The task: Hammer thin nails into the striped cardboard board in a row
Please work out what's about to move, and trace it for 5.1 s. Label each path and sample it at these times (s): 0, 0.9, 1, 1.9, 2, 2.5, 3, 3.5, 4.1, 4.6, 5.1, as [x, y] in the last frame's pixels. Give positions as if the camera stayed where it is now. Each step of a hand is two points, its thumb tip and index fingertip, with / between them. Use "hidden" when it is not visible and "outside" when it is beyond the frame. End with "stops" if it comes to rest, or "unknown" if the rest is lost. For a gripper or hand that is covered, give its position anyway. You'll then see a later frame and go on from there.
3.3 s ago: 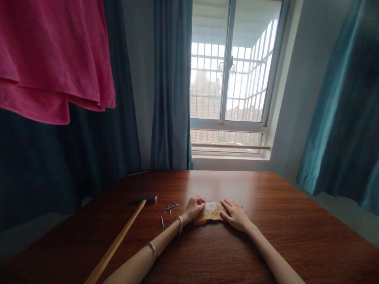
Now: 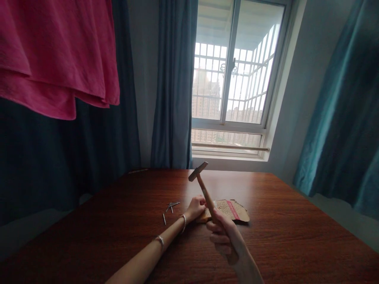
wooden-handled hammer: [209, 201] [222, 212] [223, 212] [223, 208] [223, 207] [222, 213] [222, 211] [222, 215] [222, 213] [225, 212] [222, 212]
right hand: [215, 209]/[209, 212] [227, 222]/[226, 222] [226, 222]/[226, 224] [230, 218]/[226, 212] [231, 218]/[227, 210] [228, 221]/[226, 212] [228, 222]/[227, 212] [228, 223]/[225, 214] [228, 222]/[226, 212] [232, 221]/[230, 210] [228, 222]/[226, 211]

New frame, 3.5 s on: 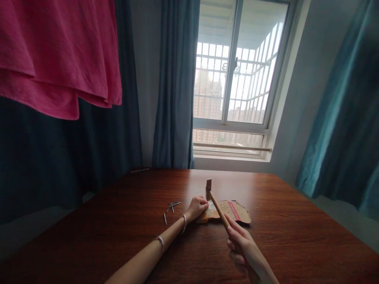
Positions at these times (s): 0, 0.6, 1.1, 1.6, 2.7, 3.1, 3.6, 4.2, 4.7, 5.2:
wooden-handled hammer: [223, 216] [223, 214] [226, 214] [223, 214] [224, 210] [223, 212] [222, 216] [244, 212] [268, 218] [265, 222]
left hand: [208, 204]/[209, 208] [208, 205]/[210, 207] [206, 205]/[209, 202] [209, 203]/[210, 205] [208, 204]/[209, 207] [208, 204]/[209, 208] [208, 205]/[210, 208] [201, 201]/[207, 202] stops
right hand: [228, 225]/[226, 215] [229, 223]/[227, 213] [233, 223]/[231, 211] [229, 224]/[227, 213] [230, 223]/[228, 212] [229, 224]/[227, 212] [228, 224]/[226, 214] [244, 219]/[244, 212] [269, 230]/[272, 223] [269, 235]/[268, 227]

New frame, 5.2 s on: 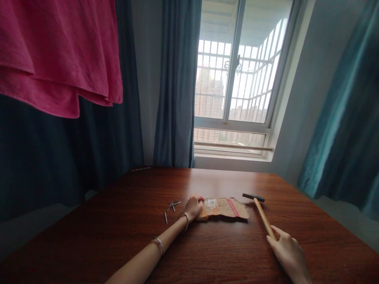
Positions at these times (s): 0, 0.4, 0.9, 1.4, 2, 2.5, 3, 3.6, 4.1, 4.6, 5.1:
wooden-handled hammer: [266, 222] [265, 224] [264, 225] [266, 231] stops
striped cardboard board: [221, 207] [223, 210] [224, 211] [224, 212] [220, 215] stops
thin metal nail: [166, 217] [166, 217] [166, 217] [166, 217] [166, 217] [166, 217] [167, 220] [168, 216] [203, 201] [218, 201] [219, 201]
left hand: [202, 201]/[205, 201] [202, 202]/[206, 202] [202, 202]/[206, 202] [202, 202]/[206, 202] [202, 201]/[206, 201] [184, 199]/[182, 204] [168, 217]/[163, 218] [167, 215]/[165, 217] [203, 204]/[201, 207] [219, 203]/[218, 206] [219, 202]/[219, 205]
right hand: [271, 236]/[270, 228] [270, 237]/[267, 229] [269, 241]/[266, 235] [254, 222]/[252, 214] [218, 210]/[220, 200] [219, 210]/[220, 201] [220, 211]/[221, 201] [220, 210]/[220, 201] [221, 203]/[217, 202] stops

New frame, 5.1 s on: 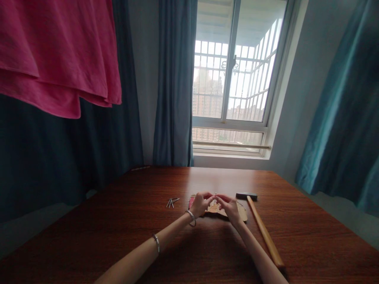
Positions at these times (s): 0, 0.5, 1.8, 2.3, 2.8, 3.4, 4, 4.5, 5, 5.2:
wooden-handled hammer: [261, 225] [261, 225] [261, 225] [261, 225] [261, 225] [258, 219] [260, 219] [248, 203] [225, 205] [226, 206]
thin metal nail: [215, 196] [217, 194] [207, 197] stops
left hand: [215, 197]/[216, 200] [201, 189]/[204, 183] [204, 198]/[208, 192] [209, 197]/[208, 196] stops
right hand: [218, 198]/[215, 197] [218, 193]/[217, 192] [208, 196]/[207, 198] [210, 198]/[207, 199] [209, 197]/[208, 199] [255, 223]/[260, 216] [263, 231]/[265, 237] [254, 217]/[253, 211] [230, 217]/[230, 208] [231, 216]/[231, 208]

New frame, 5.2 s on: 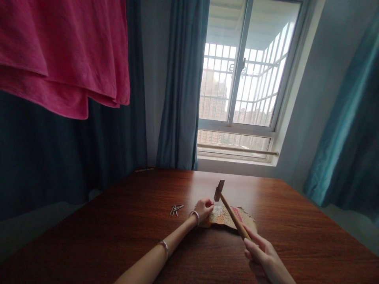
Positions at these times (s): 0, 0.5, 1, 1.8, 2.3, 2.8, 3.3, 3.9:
wooden-handled hammer: [235, 219] [233, 220] [231, 223] [231, 223] [235, 222] [233, 222] [231, 223] [230, 227]
right hand: [245, 235]/[242, 223] [242, 239]/[240, 226] [242, 240]/[236, 227] [240, 243]/[235, 229] [244, 242]/[240, 230] [243, 242]/[238, 231] [242, 243]/[237, 232] [241, 247]/[235, 232]

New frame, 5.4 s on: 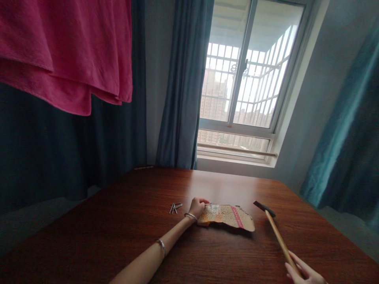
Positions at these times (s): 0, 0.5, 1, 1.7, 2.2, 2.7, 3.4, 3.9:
thin metal nail: hidden hidden hidden [180, 206] [180, 206] [180, 206] [177, 203] [216, 205]
left hand: [204, 205]/[209, 203] [204, 205]/[209, 204] [204, 204]/[209, 204] [204, 204]/[209, 204] [175, 200]/[174, 196] unknown

